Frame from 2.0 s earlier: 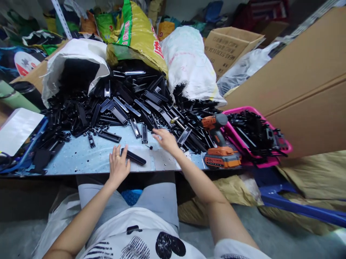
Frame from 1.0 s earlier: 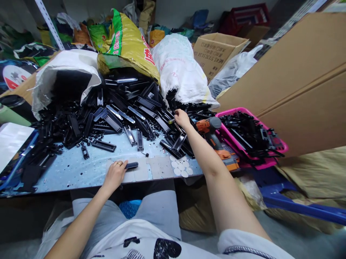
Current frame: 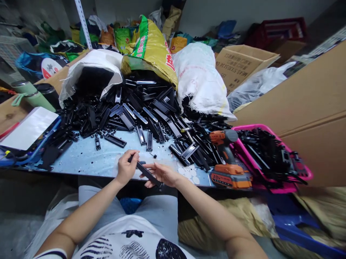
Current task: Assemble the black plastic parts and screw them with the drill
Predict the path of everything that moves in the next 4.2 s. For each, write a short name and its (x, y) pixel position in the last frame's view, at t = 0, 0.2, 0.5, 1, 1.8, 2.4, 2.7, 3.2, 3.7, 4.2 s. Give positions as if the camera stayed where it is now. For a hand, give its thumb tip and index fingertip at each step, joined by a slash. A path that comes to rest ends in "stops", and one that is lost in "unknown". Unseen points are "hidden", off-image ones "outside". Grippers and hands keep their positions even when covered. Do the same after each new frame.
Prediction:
black plastic stapler base: (150, 177) (150, 175) (153, 175) (156, 168) (148, 169) stops
left hand: (138, 154)/(139, 154) (139, 160)/(141, 149) (143, 165)/(145, 162) (145, 173)/(143, 164) (156, 152)/(159, 147) unknown
right hand: (153, 163)/(139, 169) (149, 180)/(149, 179) (154, 176)/(156, 172) (150, 173)/(152, 170) (160, 147)/(161, 149) (158, 144)/(157, 142) (149, 157)/(150, 158) (148, 157)/(151, 161) (149, 169)/(146, 160) (151, 168)/(159, 166)

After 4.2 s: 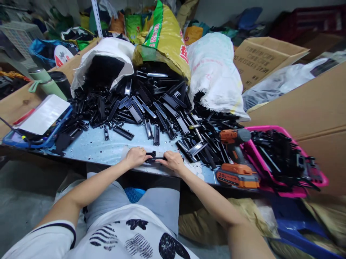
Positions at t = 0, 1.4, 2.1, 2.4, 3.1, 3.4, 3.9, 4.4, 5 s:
black plastic stapler cover: (146, 154) (139, 135) stops
black plastic stapler cover: hidden (157, 147) (144, 150) (147, 149) (148, 148) (147, 155) (146, 157) (140, 155) (138, 155)
short black plastic lever: (106, 134) hidden (128, 149) (135, 145) hidden hidden hidden hidden hidden
black plastic stapler base: hidden hidden hidden hidden hidden hidden hidden (177, 138) (164, 159)
left hand: (150, 158)/(144, 154) (111, 135)/(105, 133) (129, 151)/(129, 144) (134, 148)/(137, 141) (141, 146)/(145, 139) (140, 151)/(142, 143) (146, 156)/(150, 153) (148, 157)/(150, 152) (153, 168)/(150, 152)
right hand: (158, 161)/(165, 160) (153, 151)/(154, 142) (140, 155)/(140, 143) (144, 143)/(142, 137) (146, 151)/(145, 139) (160, 132)/(157, 126) (195, 111)/(201, 110) (177, 144)/(181, 139) (157, 165)/(160, 162)

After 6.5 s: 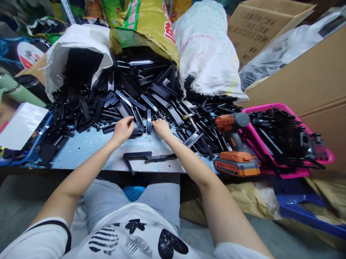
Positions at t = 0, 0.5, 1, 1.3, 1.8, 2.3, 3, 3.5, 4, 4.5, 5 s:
black plastic stapler cover: (138, 155) (137, 155) (138, 155) (138, 155) (132, 156) (132, 157) (139, 156) (142, 158) (141, 165) (142, 213) (135, 140)
black plastic stapler base: (161, 158) (161, 158) (161, 158) (161, 158) (161, 158) (161, 158) (151, 163) (154, 164) (148, 168) (131, 221) hidden
left hand: (133, 124)/(135, 121) (121, 155)/(125, 152) (124, 154)/(128, 149) (125, 154)/(128, 149) (128, 160)/(122, 156) (132, 164)/(129, 167) (145, 166)/(142, 156) (144, 165)/(141, 155) (138, 173)/(137, 163) (115, 207)/(138, 200) (141, 148)/(141, 136)
right hand: (155, 125)/(154, 126) (165, 131)/(163, 131) (151, 149)/(150, 150) (150, 151)/(149, 154) (136, 160)/(133, 152) (132, 158)/(122, 152) (150, 165)/(148, 153) (154, 165)/(160, 157) (149, 162)/(160, 162) (148, 198)/(137, 191) (147, 119)/(151, 113)

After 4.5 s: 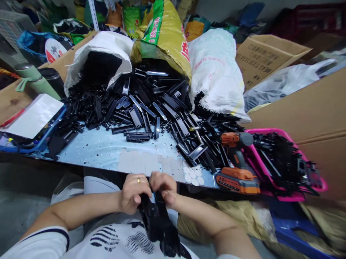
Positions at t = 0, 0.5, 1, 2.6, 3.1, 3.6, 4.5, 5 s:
black plastic stapler cover: (157, 216) (143, 144) (139, 140) stops
black plastic stapler cover: (157, 127) (159, 127) (161, 146) (153, 157) (150, 161) (147, 158) (140, 158) (138, 159)
black plastic stapler base: hidden hidden hidden hidden hidden (205, 109) (160, 170) (161, 168)
left hand: (139, 206)/(155, 203) (148, 152)/(150, 141) (84, 120)/(84, 125) (145, 153)/(148, 145) (145, 159)/(153, 157) (142, 157)/(149, 154) (151, 161)/(153, 156) (153, 173)/(151, 157)
right hand: (168, 202)/(152, 194) (157, 125)/(161, 120) (157, 143)/(158, 141) (150, 155)/(148, 143) (210, 114)/(211, 115) (208, 105)/(208, 107) (161, 172)/(164, 168) (160, 171)/(163, 167)

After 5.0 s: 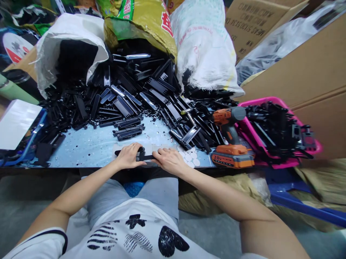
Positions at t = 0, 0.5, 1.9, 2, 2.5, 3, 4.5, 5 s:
black plastic stapler cover: (130, 152) (133, 151) (141, 151) (141, 151) (143, 152) (143, 152) (136, 151) (129, 137)
black plastic stapler base: (151, 158) (153, 157) (156, 158) (156, 158) (159, 158) (157, 156) hidden hidden
black plastic stapler cover: (111, 122) (111, 122) (111, 122) (111, 122) (111, 122) (111, 122) (109, 123) (126, 119)
left hand: (146, 163)/(142, 148) (151, 160)/(148, 149) (125, 147)/(127, 148) (127, 149)/(129, 147) (148, 163)/(148, 149) (146, 163)/(146, 150) (145, 161)/(144, 149) (126, 138)/(125, 127)
right hand: (152, 160)/(155, 156) (155, 160)/(158, 156) (154, 149)/(153, 150) (153, 150)/(151, 152) (154, 161)/(151, 149) (156, 158)/(160, 149) (107, 125)/(109, 122) (121, 124)/(116, 103)

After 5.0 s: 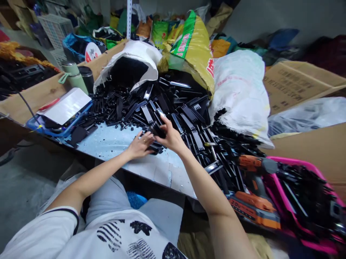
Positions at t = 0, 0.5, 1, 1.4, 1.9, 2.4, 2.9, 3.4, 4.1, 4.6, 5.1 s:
black plastic stapler cover: (158, 131) (153, 168) (166, 164) (168, 164) (157, 169) (153, 163) (149, 161) (149, 162) (145, 164) (149, 164) (149, 164)
short black plastic lever: hidden (110, 126) (157, 157) hidden hidden hidden hidden hidden hidden (140, 170) (139, 169)
left hand: (150, 147)/(152, 137) (112, 127)/(110, 126) (161, 159)/(164, 150) (163, 159)/(169, 152) (156, 170)/(166, 165) (153, 163)/(159, 161) (157, 166)/(160, 161) (165, 179)/(164, 165) (162, 179)/(161, 169) (114, 134)/(114, 132) (137, 156)/(140, 157)
right hand: (156, 134)/(160, 116) (152, 171)/(149, 163) (168, 156)/(164, 146) (166, 164)/(168, 151) (212, 136)/(213, 131) (226, 139)/(228, 135) (172, 176)/(175, 169) (167, 180)/(169, 177) (167, 178)/(169, 175) (174, 155)/(174, 152) (177, 144)/(177, 142)

